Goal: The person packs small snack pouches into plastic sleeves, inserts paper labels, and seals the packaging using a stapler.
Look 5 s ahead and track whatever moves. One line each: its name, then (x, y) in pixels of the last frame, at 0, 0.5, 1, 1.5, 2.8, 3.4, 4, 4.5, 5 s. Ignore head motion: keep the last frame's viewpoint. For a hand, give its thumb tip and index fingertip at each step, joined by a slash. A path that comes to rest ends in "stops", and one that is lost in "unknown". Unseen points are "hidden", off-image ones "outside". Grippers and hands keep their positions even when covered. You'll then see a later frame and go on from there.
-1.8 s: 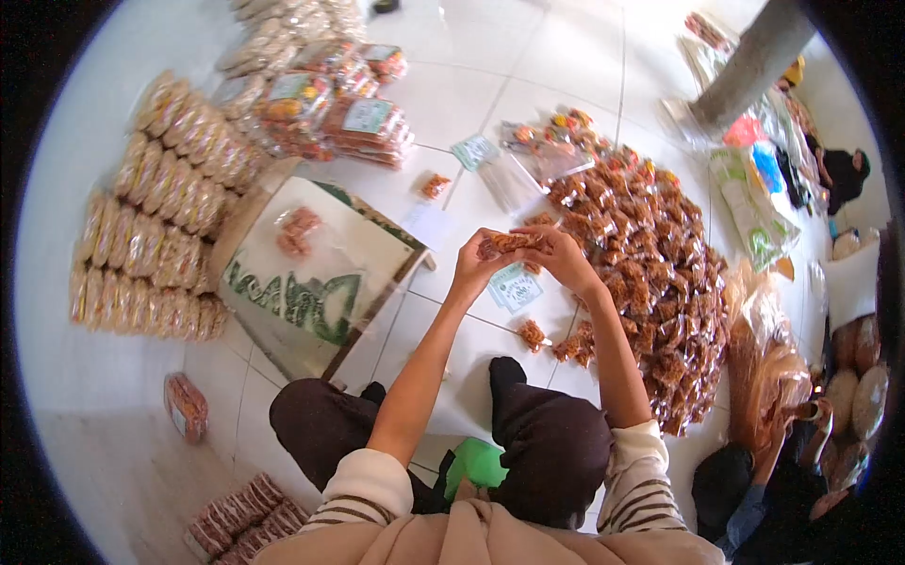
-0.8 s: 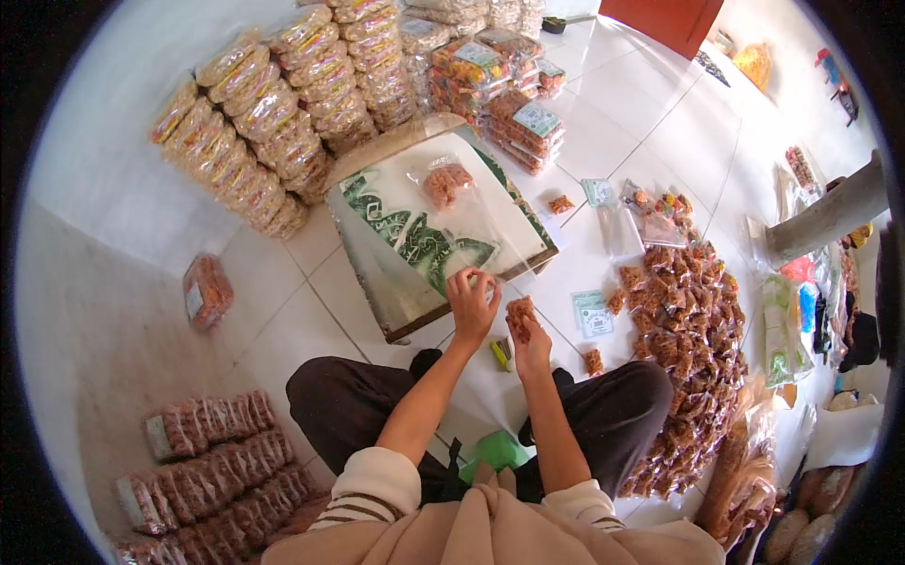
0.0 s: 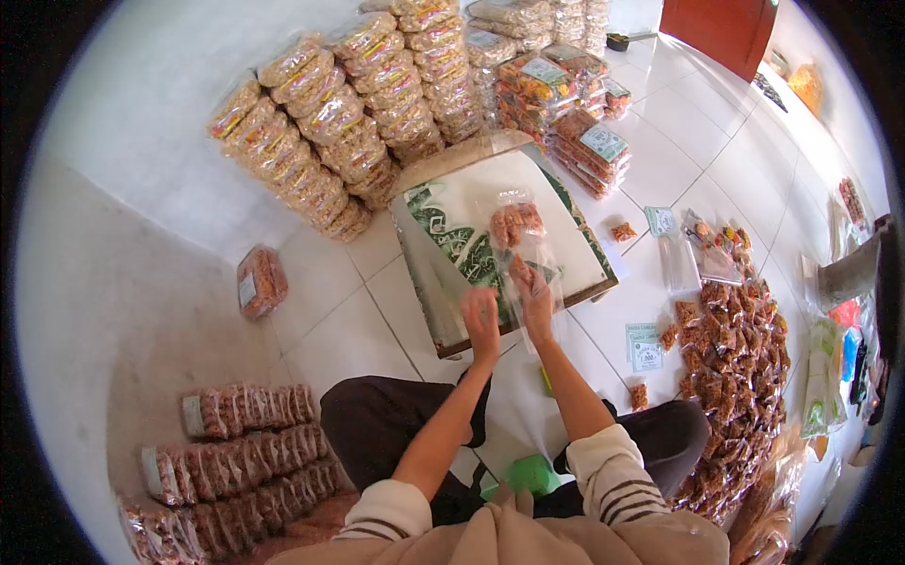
small brown snack pouches: (522, 273) (509, 248) (499, 238) (508, 235) hidden hidden hidden hidden hidden
clear plastic sleeve with snack pouches: (520, 251) (525, 254) (525, 251) (522, 248) (526, 247) (532, 244) (532, 241) stops
left hand: (494, 297)/(495, 295) (495, 230)/(494, 226) (507, 241)/(487, 227) (509, 253)/(489, 230) (505, 202)/(494, 188) (515, 209)/(507, 193) (514, 210)/(507, 193) (510, 205)/(515, 188) (507, 212)/(491, 193)
right hand: (517, 279)/(522, 267) (502, 257)/(511, 247) (509, 254)/(511, 247) (525, 250)/(534, 226) (525, 212)/(529, 215) (537, 218)/(541, 218) (530, 221)/(533, 206) (534, 242)/(544, 223) (510, 234)/(517, 218)

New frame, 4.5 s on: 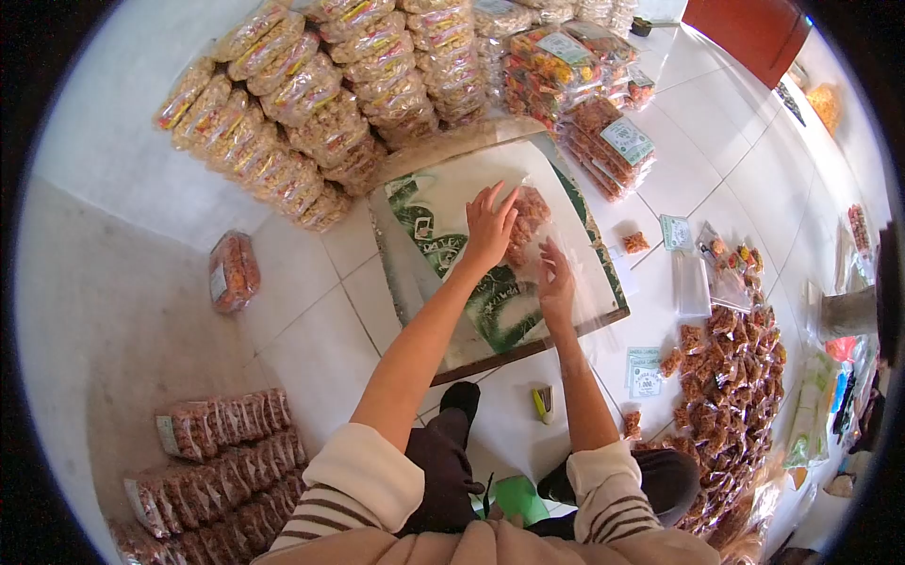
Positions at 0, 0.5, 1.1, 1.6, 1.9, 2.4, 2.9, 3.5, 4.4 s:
left hand: (515, 214)/(522, 192) (511, 223)/(493, 196) (495, 245)/(487, 247) (488, 236)/(477, 221) (515, 222)/(503, 188) (496, 206)/(488, 182) (513, 216)/(490, 190) (506, 217)/(484, 219) (526, 216)/(526, 189)
right hand: (540, 261)/(554, 238) (512, 250)/(521, 230) (510, 252)/(504, 242) (519, 258)/(523, 244) (527, 234)/(537, 220) (534, 241)/(540, 237) (521, 240)/(524, 232) (511, 259)/(513, 245) (531, 230)/(535, 227)

